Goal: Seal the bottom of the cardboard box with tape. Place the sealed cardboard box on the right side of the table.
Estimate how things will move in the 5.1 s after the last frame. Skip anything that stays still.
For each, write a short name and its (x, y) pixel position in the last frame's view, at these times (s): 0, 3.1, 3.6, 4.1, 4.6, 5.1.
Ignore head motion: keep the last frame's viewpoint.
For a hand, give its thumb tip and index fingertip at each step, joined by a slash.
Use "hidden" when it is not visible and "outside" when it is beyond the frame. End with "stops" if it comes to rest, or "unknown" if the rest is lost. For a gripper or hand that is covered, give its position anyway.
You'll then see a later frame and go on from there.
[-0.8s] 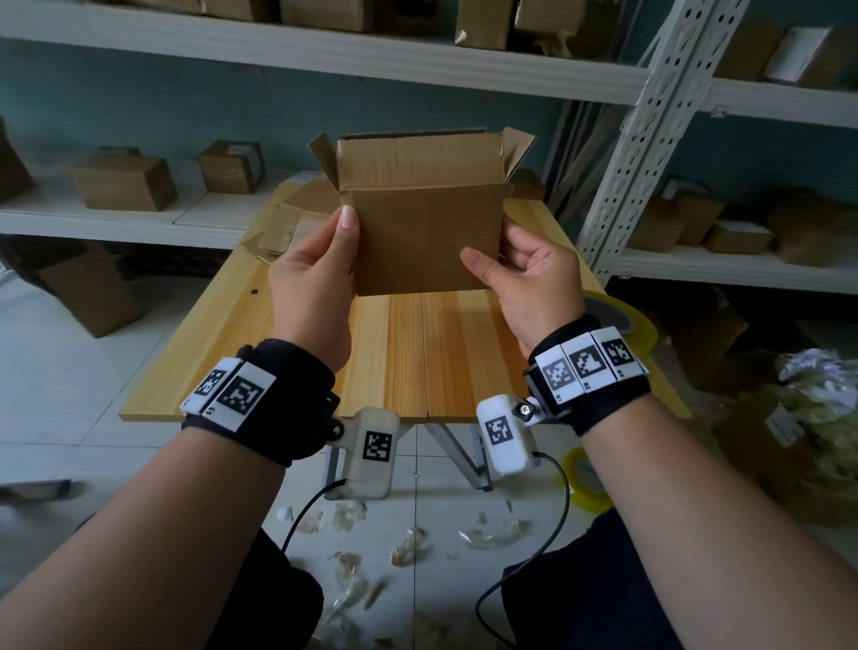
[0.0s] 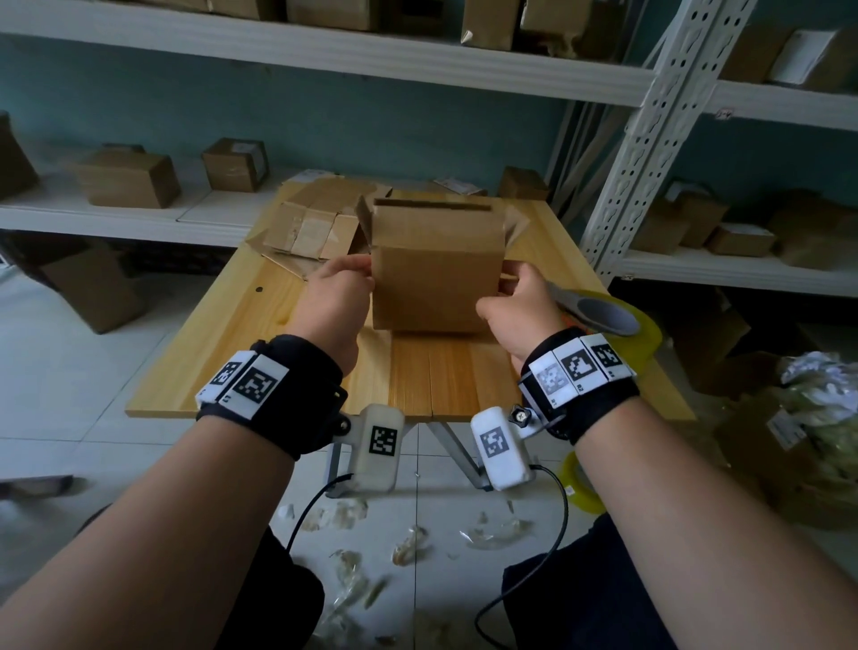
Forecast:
open-top brown cardboard box: (437, 268) (537, 201) stops
left hand: (365, 283)/(381, 260) (494, 103)/(469, 150) (318, 223)/(355, 274) (301, 211)/(352, 273) (185, 67)/(226, 94) (269, 159)/(289, 198)
right hand: (481, 307)/(491, 271) (599, 106)/(600, 127) (441, 255)/(436, 265) (440, 254)/(442, 261) (341, 145)/(348, 179) (324, 185)/(344, 210)

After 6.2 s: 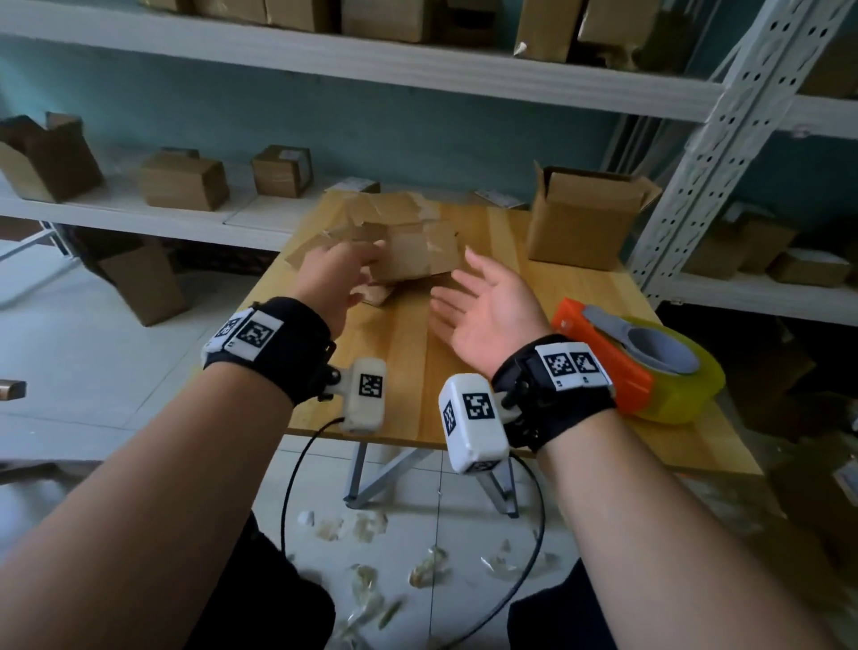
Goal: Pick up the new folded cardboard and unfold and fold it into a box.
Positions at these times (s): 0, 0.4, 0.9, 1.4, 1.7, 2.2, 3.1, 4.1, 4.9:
small foldable cardboard box: (399, 244) (459, 259) (447, 257) (453, 286) (446, 296) (444, 299) (466, 307) (483, 266) (488, 266)
left hand: (384, 246)/(380, 247) (431, 284)/(454, 292) (357, 228)/(388, 286) (385, 282)/(382, 280) (383, 283)/(376, 281) (382, 278)/(376, 275) (415, 257)/(406, 274) (403, 242)/(449, 253) (426, 252)/(453, 272)
right hand: (461, 258)/(448, 279) (464, 264)/(446, 284) (507, 301)/(503, 294) (507, 322)/(527, 298) (504, 326)/(504, 304) (503, 329)/(530, 296) (539, 263)/(511, 286) (579, 265)/(539, 278) (587, 237)/(556, 236)

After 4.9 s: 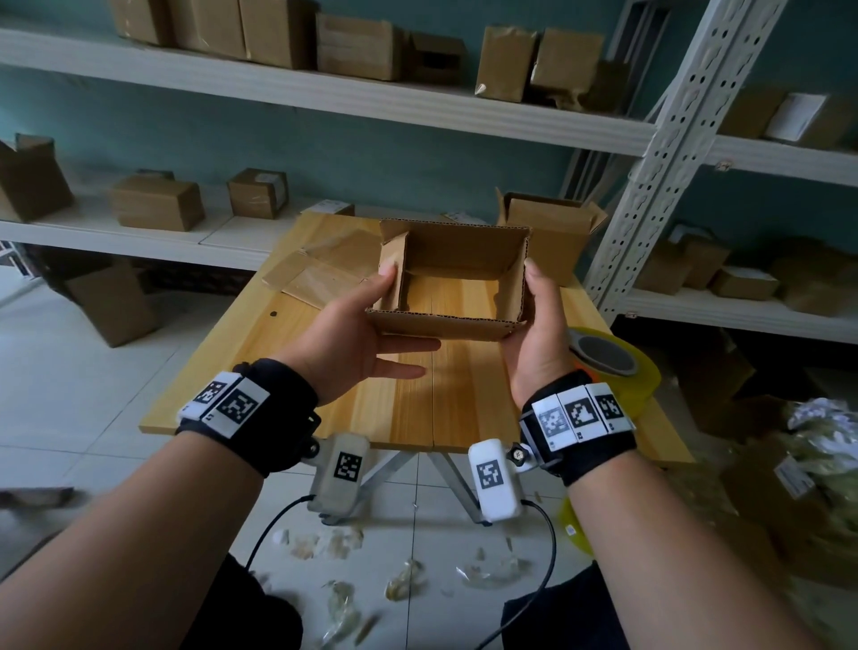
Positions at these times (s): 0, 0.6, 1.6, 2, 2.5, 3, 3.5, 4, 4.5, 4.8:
small foldable cardboard box: (452, 281) (450, 293) (434, 332) (436, 337) (431, 344) (414, 352) (430, 354) (448, 360) stops
left hand: (394, 269)/(420, 287) (401, 279)/(419, 297) (371, 250)/(394, 266) (411, 274)/(398, 273) (390, 278)/(398, 274) (401, 280)/(398, 282) (421, 299)/(408, 286) (428, 302)/(413, 315) (427, 314)/(397, 310) (427, 324)/(430, 322)
right hand: (528, 255)/(510, 255) (490, 270)/(498, 258) (479, 321)/(479, 282) (483, 319)/(474, 287) (457, 304)/(457, 290) (448, 310)/(450, 300) (454, 297)/(458, 289) (455, 295)/(479, 313) (445, 310)/(481, 319) (452, 319)/(476, 323)

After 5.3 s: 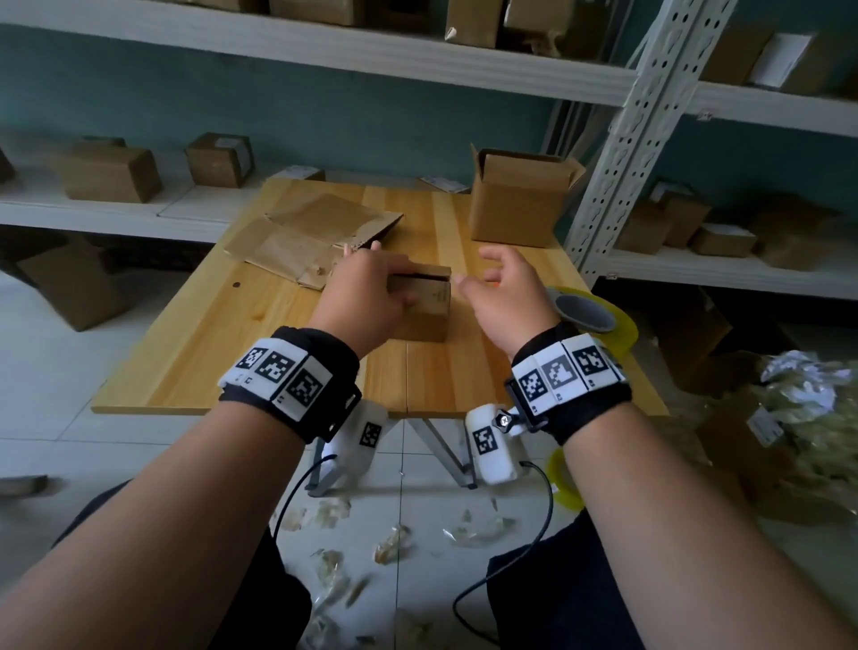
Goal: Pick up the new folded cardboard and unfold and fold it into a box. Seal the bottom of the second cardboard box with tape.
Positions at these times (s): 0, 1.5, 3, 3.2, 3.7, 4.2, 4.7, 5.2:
orange tape dispenser with yellowish roll: (590, 319) (514, 320) (570, 354) (587, 361) (564, 345) (549, 332) (564, 325) (598, 334)
strip of clear tape: hidden hidden (418, 298) (400, 299) (432, 301) (489, 332) (541, 334) (425, 318)
left hand: (403, 289)/(416, 265) (464, 258)/(473, 282) (365, 264)/(374, 276) (324, 251)/(333, 260) (395, 277)/(397, 275) (469, 334)/(475, 326) (514, 300)/(516, 307) (401, 267)/(410, 284)
right hand: (458, 266)/(479, 245) (493, 298)/(525, 269) (546, 350)/(559, 320) (569, 356)/(583, 325) (533, 334)/(569, 328) (520, 318)/(562, 316) (509, 314)/(564, 294) (452, 280)/(413, 292)

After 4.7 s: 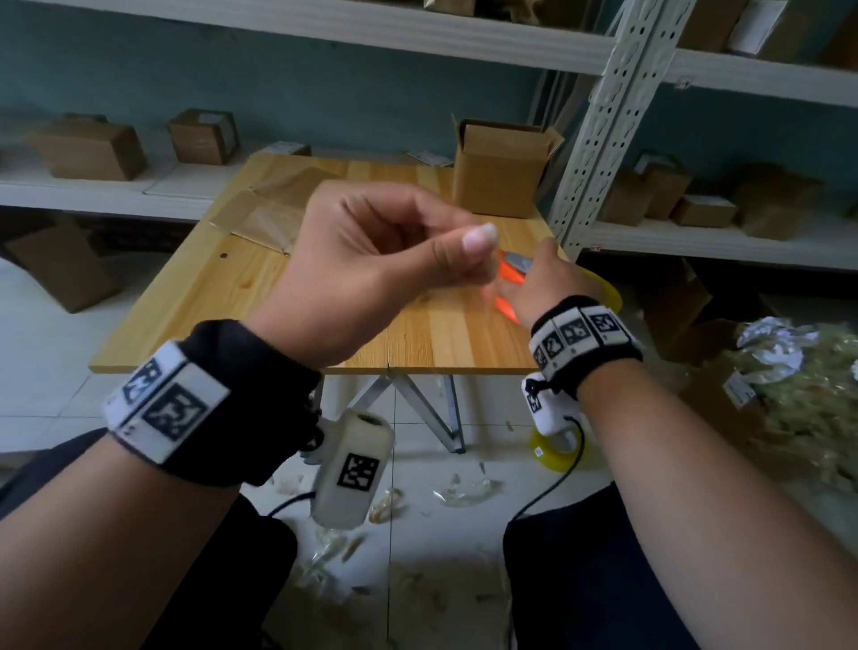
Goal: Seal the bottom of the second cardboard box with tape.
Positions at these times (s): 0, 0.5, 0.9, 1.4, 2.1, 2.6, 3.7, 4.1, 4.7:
orange tape dispenser with yellowish roll: (536, 285) (560, 290) stops
strip of clear tape: (493, 275) (398, 273) (386, 256) (370, 239) (371, 205) (384, 202) (383, 237) (373, 248) (370, 251)
left hand: (469, 246)/(471, 251) (372, 223)/(380, 237) (328, 190)/(326, 202) (287, 173)/(282, 189) (314, 160)/(313, 158) (336, 186)/(335, 188) (336, 211)/(341, 211) (307, 226)/(311, 231) (298, 226)/(303, 238)
right hand: (485, 277)/(539, 258) (423, 238)/(387, 251) (413, 242)/(378, 278) (440, 232)/(443, 228) (401, 195)/(409, 191) (413, 190)/(431, 182) (425, 214)/(461, 205) (413, 225)/(455, 213) (422, 227)/(449, 215)

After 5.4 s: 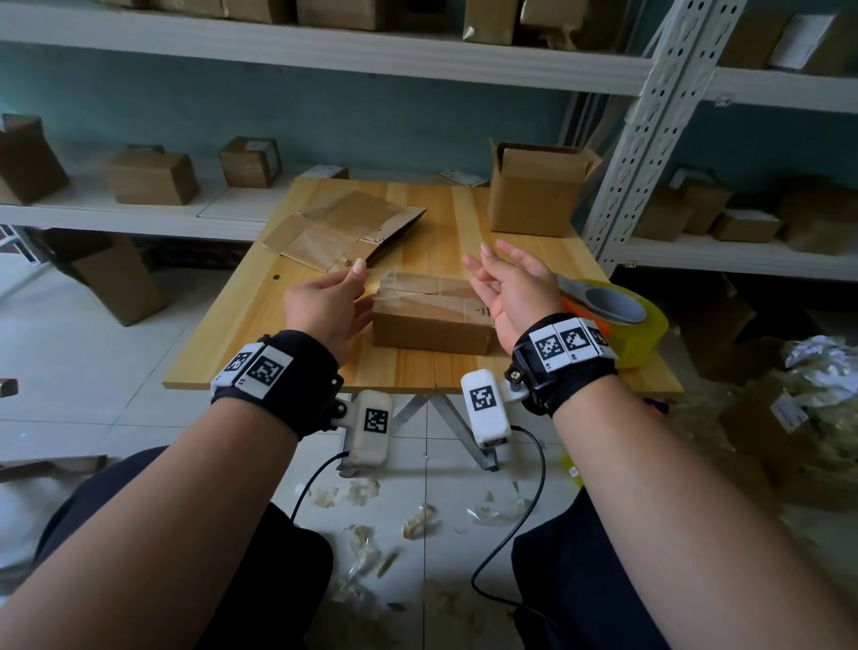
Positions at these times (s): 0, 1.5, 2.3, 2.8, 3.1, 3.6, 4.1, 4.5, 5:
small foldable cardboard box: (432, 314) (429, 314) (428, 313) (427, 317) (430, 315) (438, 297) (424, 308) (425, 319) (427, 319)
strip of clear tape: (422, 283) (427, 283) (425, 286) (421, 291) (424, 288) (443, 271) (427, 283) (426, 296) (428, 296)
left hand: (364, 259)/(362, 268) (378, 260)/(347, 270) (377, 265)/(373, 283) (354, 299)/(373, 280) (366, 301)/(391, 282) (403, 237)/(399, 238) (435, 324)/(372, 244) (432, 313)/(391, 275) (436, 318)/(394, 282)
right hand: (480, 257)/(493, 245) (483, 267)/(497, 251) (479, 266)/(492, 252) (470, 264)/(481, 249) (474, 262)/(484, 250) (500, 265)/(501, 256) (491, 243)/(489, 248) (473, 249)/(474, 247) (469, 263)/(483, 245)

